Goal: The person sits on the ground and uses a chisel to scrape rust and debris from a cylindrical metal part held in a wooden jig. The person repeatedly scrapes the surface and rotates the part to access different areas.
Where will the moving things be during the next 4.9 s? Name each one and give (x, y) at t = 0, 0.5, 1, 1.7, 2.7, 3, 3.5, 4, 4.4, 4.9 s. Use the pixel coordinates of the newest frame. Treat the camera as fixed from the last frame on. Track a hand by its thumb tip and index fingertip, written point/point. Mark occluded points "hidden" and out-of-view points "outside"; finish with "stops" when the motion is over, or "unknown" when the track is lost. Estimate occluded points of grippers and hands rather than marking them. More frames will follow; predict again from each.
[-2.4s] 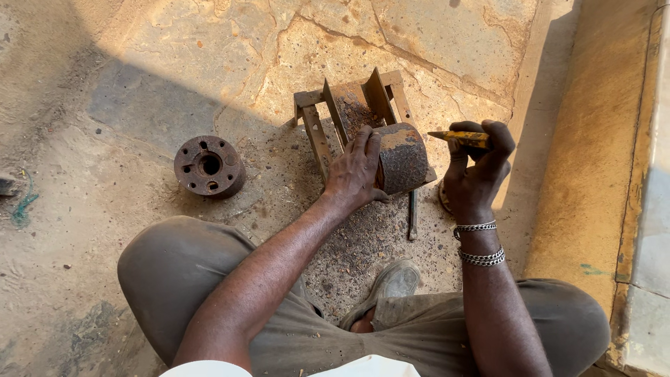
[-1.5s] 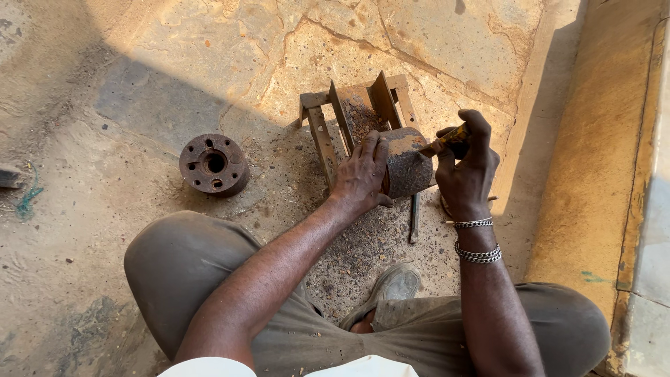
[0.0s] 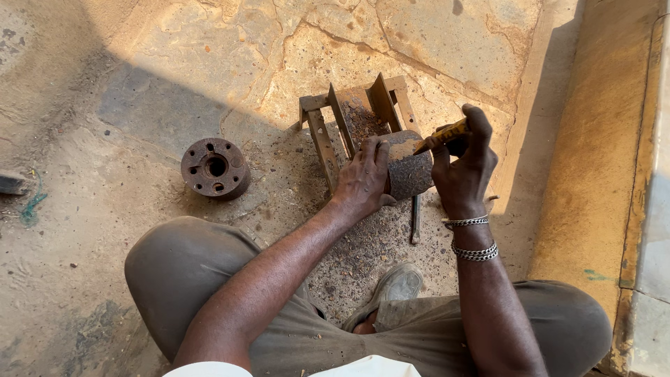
yellow metal chisel: (443, 136) (442, 136) (438, 140) (435, 143) (428, 149) (423, 152) (415, 156) (427, 151) (417, 148) (434, 191)
left hand: (394, 206)/(380, 143) (394, 207)/(379, 142) (395, 207)/(380, 143) (395, 207)/(380, 143) (393, 209)/(370, 142) (396, 211)/(366, 137) (395, 214)/(366, 139) (396, 213)/(364, 138) (395, 212)/(364, 140) (395, 211)/(371, 136)
right hand: (428, 136)/(464, 109) (433, 138)/(473, 112) (433, 142)/(458, 116) (428, 143)/(456, 116) (426, 150)/(452, 125) (422, 154)/(446, 126) (413, 157)/(432, 135) (419, 150)/(452, 138) (414, 152)/(436, 121) (434, 167)/(438, 151)

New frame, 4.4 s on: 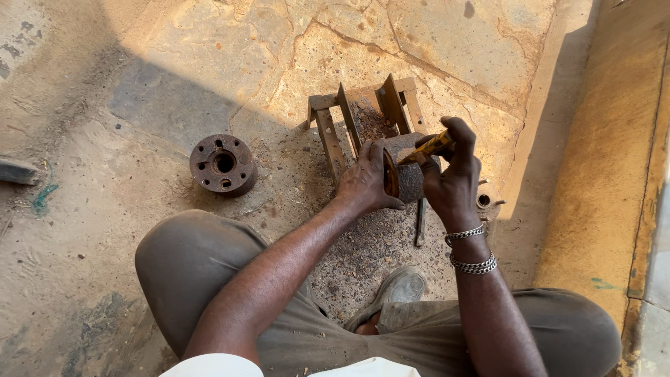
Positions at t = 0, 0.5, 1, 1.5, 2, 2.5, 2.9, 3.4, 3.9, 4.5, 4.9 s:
rusty hollow metal cylinder: (405, 169) (408, 170) (399, 156) (401, 153) (398, 155) (396, 156) (396, 160) (393, 156) (396, 156) stops
yellow metal chisel: (427, 149) (442, 192) (445, 184) (421, 161) (433, 164) (427, 162) (413, 163) (412, 157) (428, 156) (431, 157) (451, 154)
left hand: (402, 212)/(372, 139) (401, 211)/(379, 135) (387, 195)/(374, 120) (389, 196)/(371, 120) (391, 193)/(366, 119) stops
right hand: (423, 152)/(448, 121) (442, 168)/(447, 152) (443, 165)/(455, 148) (414, 161)/(440, 147) (420, 163)/(450, 159) (416, 163)/(441, 155) (412, 162)/(435, 149) (416, 157)/(437, 144) (423, 156)/(448, 145) (429, 156)/(455, 141) (437, 154)/(466, 147)

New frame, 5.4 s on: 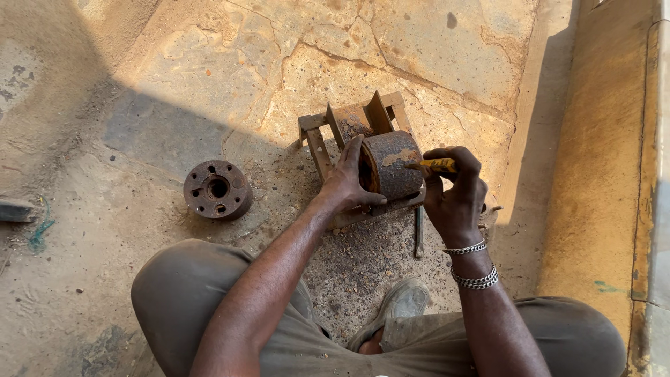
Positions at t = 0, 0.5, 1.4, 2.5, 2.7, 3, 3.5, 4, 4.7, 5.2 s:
yellow metal chisel: (431, 165) (431, 163) (425, 166) (428, 161) (415, 166) (426, 163) (422, 165) (423, 169) (441, 165) (424, 168)
right hand: (421, 163)/(446, 151) (427, 158)/(454, 145) (412, 166)/(438, 156) (411, 162)/(447, 143) (405, 162)/(439, 141) (413, 159)/(452, 140) (415, 161)/(456, 142) (421, 164)/(460, 151) (423, 164)/(459, 150) (417, 170)/(447, 154)

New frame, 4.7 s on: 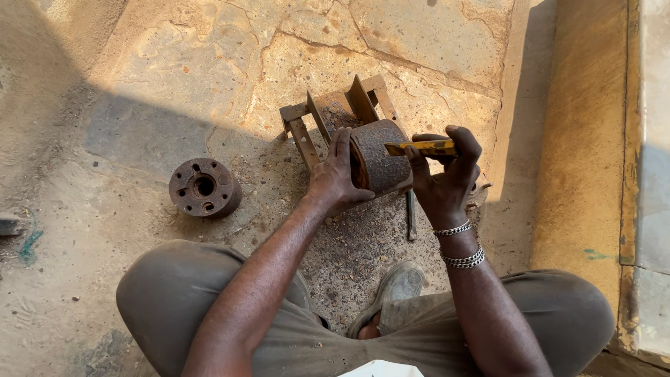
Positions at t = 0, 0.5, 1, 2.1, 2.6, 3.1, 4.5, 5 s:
yellow metal chisel: (421, 149) (404, 154) (400, 155) (414, 144) (438, 144) (438, 142) (450, 134) (438, 138)
right hand: (404, 149)/(438, 132) (399, 155)/(425, 137) (401, 154)/(426, 133) (408, 138)/(444, 118) (415, 143)/(452, 131) (420, 139)/(459, 125) (429, 130)/(471, 118) (426, 132)/(466, 115)

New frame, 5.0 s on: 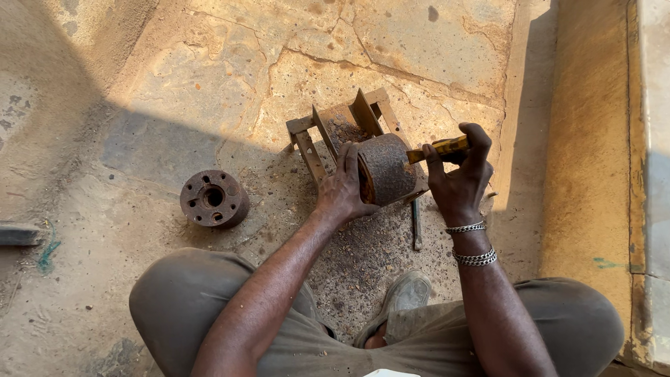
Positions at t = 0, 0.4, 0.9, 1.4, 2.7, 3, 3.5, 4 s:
yellow metal chisel: (438, 150) (433, 151) (426, 152) (421, 154) (429, 160) (424, 161) (448, 151) (437, 148)
right hand: (426, 144)/(465, 127) (420, 153)/(452, 128) (419, 148)/(452, 127) (416, 154)/(452, 137) (413, 160)/(444, 150) (414, 161)/(441, 149) (431, 149)/(465, 143) (425, 148)/(454, 135)

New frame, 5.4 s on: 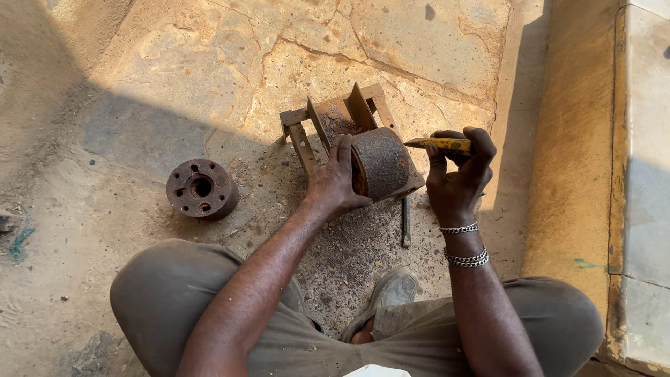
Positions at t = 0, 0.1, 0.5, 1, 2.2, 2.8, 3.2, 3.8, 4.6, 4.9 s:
rusty hollow metal cylinder: (379, 164) (377, 164) (379, 164) (377, 166) (378, 163) (377, 162) (380, 161) (280, 193) (270, 174) (336, 133)
yellow metal chisel: (439, 145) (419, 151) (433, 154) (428, 155) (429, 150) (418, 150) (431, 146) (302, 179) (292, 160) (383, 121)
left hand: (369, 208)/(339, 137) (368, 208)/(339, 138) (370, 201)/(340, 133) (370, 205)/(339, 139) (370, 203)/(351, 136) (369, 202)/(348, 136) (374, 200)/(350, 134) (297, 241)/(291, 196) (283, 203)/(262, 198) (337, 151)/(307, 132)
right hand: (423, 142)/(455, 131) (419, 146)/(449, 133) (424, 152)/(453, 138) (420, 152)/(449, 137) (417, 152)/(439, 138) (420, 147)/(446, 132) (422, 146)/(447, 131) (299, 186)/(304, 161) (292, 162)/(290, 148) (381, 116)/(390, 115)

